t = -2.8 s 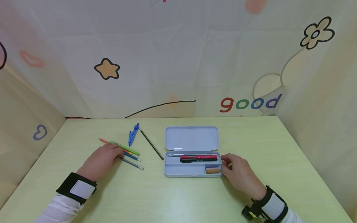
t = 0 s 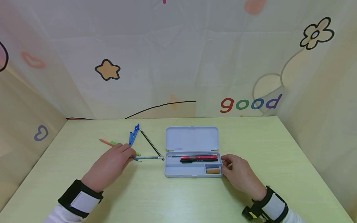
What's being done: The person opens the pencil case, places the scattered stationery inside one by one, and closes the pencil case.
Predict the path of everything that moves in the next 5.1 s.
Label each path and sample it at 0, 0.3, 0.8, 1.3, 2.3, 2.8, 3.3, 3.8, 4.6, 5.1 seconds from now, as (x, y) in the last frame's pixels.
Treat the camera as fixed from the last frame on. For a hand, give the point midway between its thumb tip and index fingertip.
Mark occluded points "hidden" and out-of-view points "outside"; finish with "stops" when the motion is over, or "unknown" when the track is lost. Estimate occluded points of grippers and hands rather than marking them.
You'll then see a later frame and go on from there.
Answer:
light blue pencil with white eraser tip: (143, 158) (146, 156) (150, 153) (156, 151) (171, 146) (179, 145) (188, 147) (194, 149) (197, 153) (199, 156)
left hand: (140, 156) (142, 155) (145, 153) (150, 151) (163, 146) (170, 146) (177, 147) (184, 148) (189, 151) (193, 154)

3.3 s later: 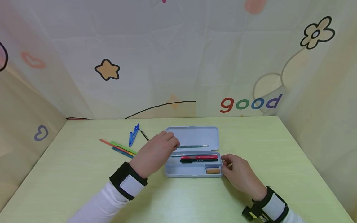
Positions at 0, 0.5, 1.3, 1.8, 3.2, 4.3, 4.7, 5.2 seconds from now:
light blue pencil with white eraser tip: (188, 147) (193, 149) (197, 153) (199, 156) (199, 161) stops
left hand: (177, 147) (183, 148) (189, 151) (193, 154) (193, 158) stops

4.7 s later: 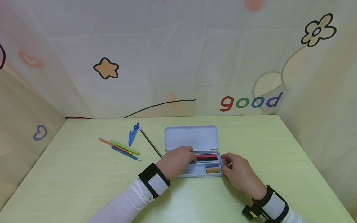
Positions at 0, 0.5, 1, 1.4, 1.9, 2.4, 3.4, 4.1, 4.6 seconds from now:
left hand: (194, 159) (193, 157) (186, 153) (173, 150) (154, 145) (136, 145) (130, 151) stops

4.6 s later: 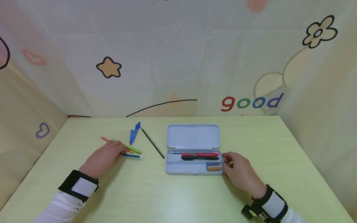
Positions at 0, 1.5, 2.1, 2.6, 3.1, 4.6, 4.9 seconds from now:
dark blue pencil: (128, 155) (142, 149) (150, 144) (158, 141) (168, 140) (190, 142) (194, 143)
left hand: (131, 152) (142, 150) (148, 146) (155, 143) (162, 142) (181, 143) (185, 144)

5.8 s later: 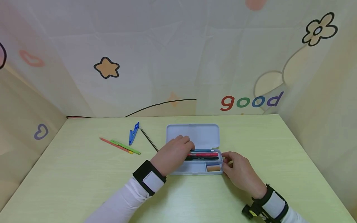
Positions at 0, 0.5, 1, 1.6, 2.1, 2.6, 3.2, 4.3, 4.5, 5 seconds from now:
dark blue pencil: (199, 151) (202, 154) (203, 156) (203, 158) (203, 159) (202, 159) (202, 159) stops
left hand: (192, 149) (196, 152) (198, 153) (198, 154) (199, 154) (198, 155) (198, 155) (179, 145) (171, 141) (150, 137)

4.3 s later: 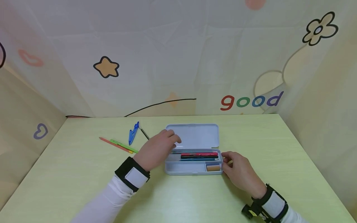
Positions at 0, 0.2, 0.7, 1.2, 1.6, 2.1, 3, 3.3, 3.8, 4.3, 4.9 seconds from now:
lime green pen: (126, 146) (126, 146) (126, 146) (126, 146) (126, 147) (127, 146) (127, 145) (128, 145) (131, 145) (138, 144) (148, 145)
orange pencil with yellow end: (116, 145) (116, 145) (116, 145) (116, 145) (123, 150) stops
left hand: (179, 144) (171, 140) (150, 136) (132, 141) (129, 144) (129, 145) (128, 143) (128, 144) (131, 144) (138, 145) (146, 145)

